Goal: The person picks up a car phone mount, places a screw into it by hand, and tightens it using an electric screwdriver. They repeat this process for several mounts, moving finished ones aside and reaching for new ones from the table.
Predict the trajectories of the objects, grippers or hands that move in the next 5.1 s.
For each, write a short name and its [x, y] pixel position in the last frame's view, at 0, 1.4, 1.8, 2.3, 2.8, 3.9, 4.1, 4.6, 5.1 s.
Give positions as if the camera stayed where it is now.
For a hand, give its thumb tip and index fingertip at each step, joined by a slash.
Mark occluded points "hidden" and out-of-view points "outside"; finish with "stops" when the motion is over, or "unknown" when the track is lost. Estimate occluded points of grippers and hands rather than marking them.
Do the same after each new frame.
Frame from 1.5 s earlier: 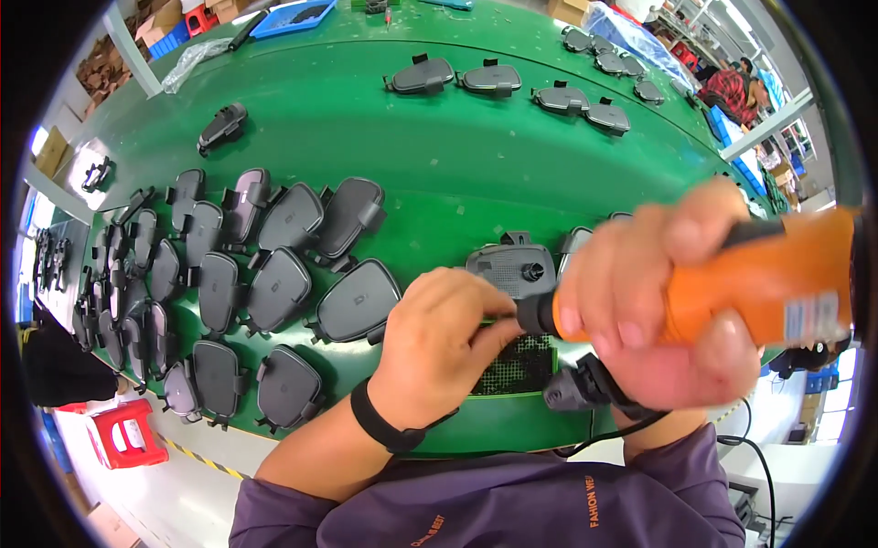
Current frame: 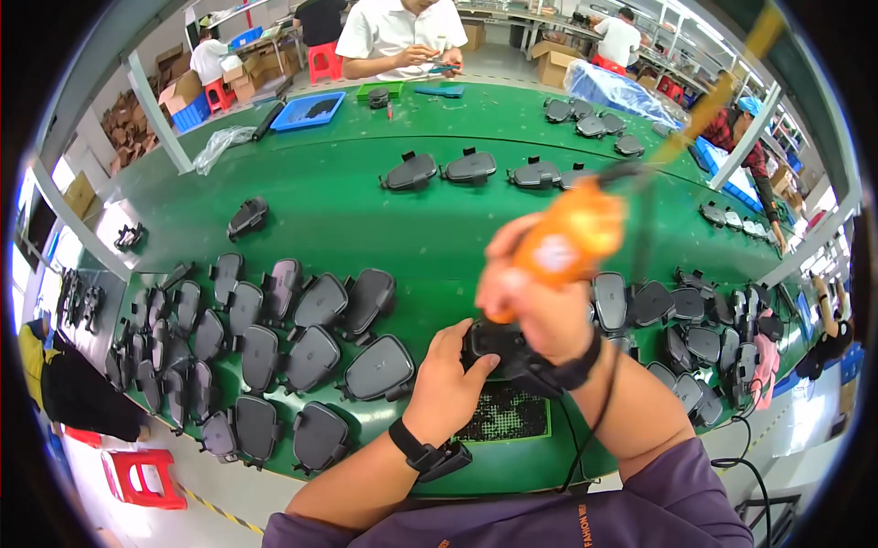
orange electric screwdriver: [556, 249] [715, 329] [702, 336] [692, 344] [652, 302] [589, 226] [584, 229] [624, 258] [711, 327]
left hand: [492, 356]/[469, 321] [512, 418]/[506, 413] [524, 402]/[525, 392] [541, 406]/[546, 390] [521, 368]/[525, 332] [488, 366]/[493, 330] [488, 363]/[494, 328] [489, 360]/[492, 324] [483, 414]/[487, 399]
right hand: [500, 272]/[502, 243] [690, 360]/[670, 294] [676, 370]/[664, 307] [674, 384]/[657, 318] [666, 310]/[635, 239] [556, 228]/[545, 212] [545, 235]/[543, 223] [592, 260]/[588, 234] [680, 349]/[666, 287]

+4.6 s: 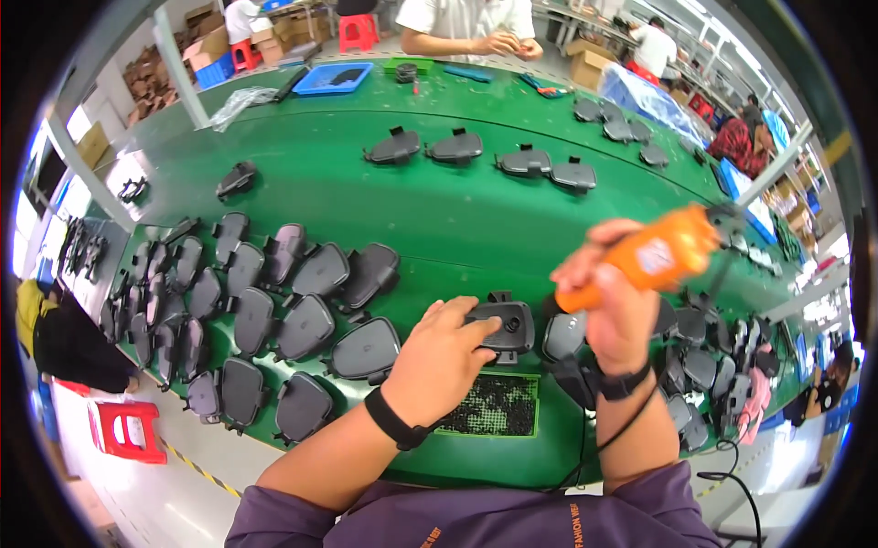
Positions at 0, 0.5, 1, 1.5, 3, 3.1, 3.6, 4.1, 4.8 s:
orange electric screwdriver: [634, 264] [714, 350] [709, 303] [779, 343] [641, 340] [634, 338] [568, 272] [527, 272] [557, 302]
left hand: [483, 350]/[490, 313] [470, 403]/[477, 388] [467, 395]/[477, 387] [469, 384]/[488, 368] [498, 384]/[516, 348] [494, 378]/[509, 343] [482, 351]/[466, 288] [481, 355]/[469, 302] [482, 352]/[473, 301]
right hand: [600, 261]/[600, 234] [679, 368]/[673, 300] [653, 325]/[663, 243] [761, 325]/[795, 265] [628, 368]/[609, 300] [620, 369]/[601, 298] [548, 275]/[522, 233] [483, 288]/[482, 255] [510, 318]/[521, 281]

